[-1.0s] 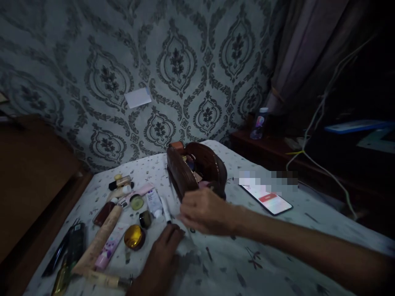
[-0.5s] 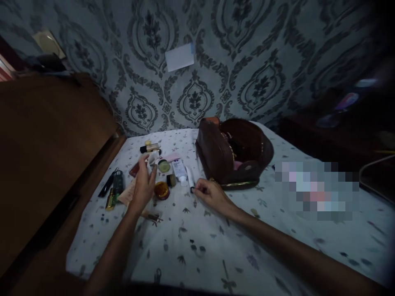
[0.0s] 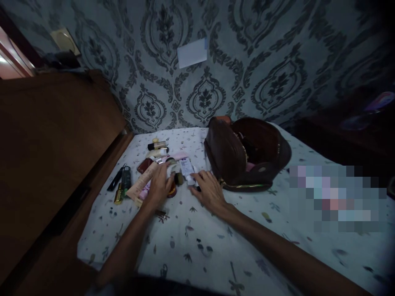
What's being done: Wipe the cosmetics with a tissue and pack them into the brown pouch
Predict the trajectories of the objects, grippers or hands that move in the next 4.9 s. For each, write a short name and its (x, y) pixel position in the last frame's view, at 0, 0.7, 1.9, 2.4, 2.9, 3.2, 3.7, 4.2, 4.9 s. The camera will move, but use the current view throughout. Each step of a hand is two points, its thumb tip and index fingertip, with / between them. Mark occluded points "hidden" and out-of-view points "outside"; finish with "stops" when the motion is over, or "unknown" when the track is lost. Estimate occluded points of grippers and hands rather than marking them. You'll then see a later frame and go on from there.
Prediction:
white tissue: (170, 170) (183, 180) (149, 167) (150, 147) (158, 154) (167, 161) (186, 176) (191, 186) (198, 199)
foundation bottle with black cap: (156, 146) (156, 146) (156, 146) (156, 146) (156, 145) (154, 143) (180, 183) (190, 188) (203, 195)
left hand: (174, 173)/(174, 164) (182, 182)/(184, 172) (152, 165)/(153, 160) (151, 148)/(153, 143) (156, 146)/(153, 144) (153, 145)/(150, 143) (191, 184)/(186, 182) (218, 194)/(222, 190) (199, 191)/(204, 188)
right hand: (191, 186)/(191, 177) (193, 185)/(189, 180) (195, 182)/(189, 177) (197, 183)/(190, 178) (199, 184)/(191, 179) (199, 183)/(191, 176) (192, 195)/(190, 178) unknown

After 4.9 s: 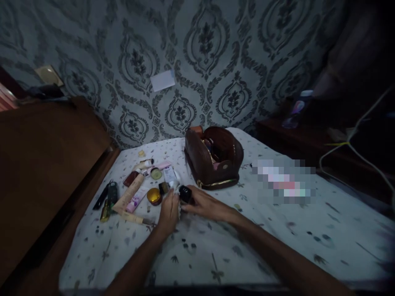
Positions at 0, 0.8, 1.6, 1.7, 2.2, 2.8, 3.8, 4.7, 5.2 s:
white tissue: (178, 200) (180, 193) (177, 202) (180, 196) (179, 207) (182, 196) (181, 198) (184, 201) (180, 212)
foundation bottle with black cap: (185, 197) (181, 202) (181, 193) (181, 188) (182, 191) (180, 187) (177, 191) (183, 191) (187, 194)
left hand: (177, 192)/(182, 189) (171, 198)/(180, 189) (169, 204)/(180, 203) (169, 200)/(180, 196) (172, 209)/(180, 210) (173, 198)/(182, 197) (171, 205)/(178, 207) (179, 205)/(183, 205) (175, 213)/(177, 214)
right hand: (182, 206)/(182, 196) (182, 198)/(177, 183) (180, 189)/(182, 185) (179, 189)/(177, 183) (184, 181)/(177, 179) (178, 183)/(180, 183) (177, 181)/(180, 184) (179, 190)/(186, 190) (182, 194)/(189, 191)

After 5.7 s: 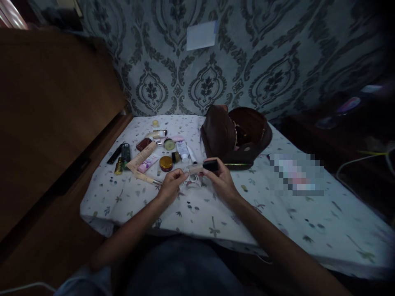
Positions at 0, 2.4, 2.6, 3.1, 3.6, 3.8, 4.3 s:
white tissue: (188, 178) (196, 171) (196, 174) (198, 169) (199, 164) (207, 177) (197, 172)
foundation bottle with black cap: (204, 167) (195, 179) (198, 175) (199, 177) (198, 179) (202, 185) (203, 182)
left hand: (191, 173)/(183, 180) (190, 175)/(200, 162) (188, 179)/(198, 167) (189, 170)/(199, 162) (192, 167)/(201, 163) (203, 176)/(210, 171) (199, 186)/(211, 179)
right hand: (202, 168)/(205, 163) (194, 188)/(191, 180) (197, 181)/(193, 174) (195, 183)/(192, 168) (192, 191)/(191, 178) (190, 190)/(194, 181) (198, 188)/(197, 178)

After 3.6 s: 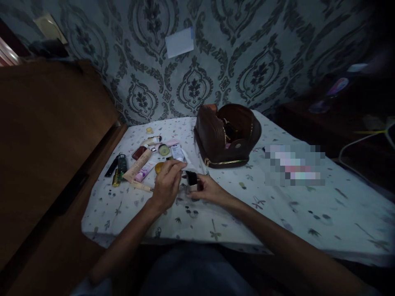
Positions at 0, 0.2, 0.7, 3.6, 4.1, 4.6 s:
white tissue: (188, 169) (197, 180) (188, 176) hidden hidden hidden
foundation bottle with black cap: (192, 183) (197, 188) (197, 185) (247, 132) (245, 128) (241, 124)
left hand: (181, 172)/(190, 167) (193, 179)/(200, 174) (191, 190)/(201, 182) unknown
right hand: (186, 196)/(185, 182) (185, 194)/(189, 185) (192, 192)/(192, 182) (248, 135)/(244, 128) (245, 130)/(241, 124) (219, 163)/(227, 172)

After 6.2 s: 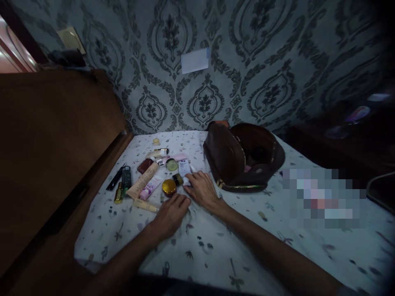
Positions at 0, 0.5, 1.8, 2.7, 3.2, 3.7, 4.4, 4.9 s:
white tissue: hidden hidden (188, 195) (192, 201) (201, 206) (183, 196) (190, 201) (215, 230)
wide white cream tube with blue logo: (185, 170) (199, 195) (204, 209) (205, 212) (205, 216) (203, 212) (205, 215) (197, 209)
left hand: (183, 206)/(188, 205) (174, 195)/(179, 191) (186, 195)/(193, 191) (187, 200)/(196, 198) (191, 203)/(206, 204) (173, 197)/(187, 193) (187, 202)/(194, 199) (208, 229)/(217, 224)
right hand: (187, 186)/(186, 179) (217, 218)/(209, 205) (222, 224)/(221, 224) (221, 224)/(218, 222) (223, 225)/(218, 223) (223, 222)/(218, 214) (224, 218)/(220, 221) (220, 225)/(218, 221)

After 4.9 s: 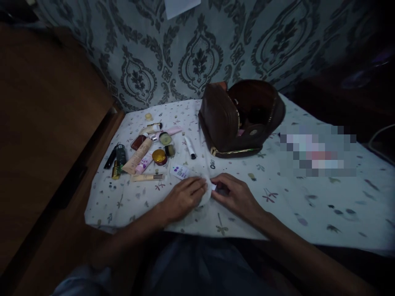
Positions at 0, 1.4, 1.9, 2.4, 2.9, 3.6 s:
white tissue: (204, 192) (166, 166) (192, 180) (173, 151) (186, 152) (214, 162)
wide white cream tube with blue logo: (190, 176) (191, 174) (199, 183) (202, 162) (206, 161) (215, 144)
left hand: (198, 191)/(207, 186) (159, 170)/(169, 170) (196, 178)/(192, 180) (178, 148)/(170, 156) (187, 145)/(182, 150) (223, 163)/(219, 176)
right hand: (210, 187)/(209, 184) (208, 184)/(210, 180) (211, 188)/(209, 187) (223, 178)/(225, 177) (223, 180)/(225, 183) (222, 164)/(232, 166)

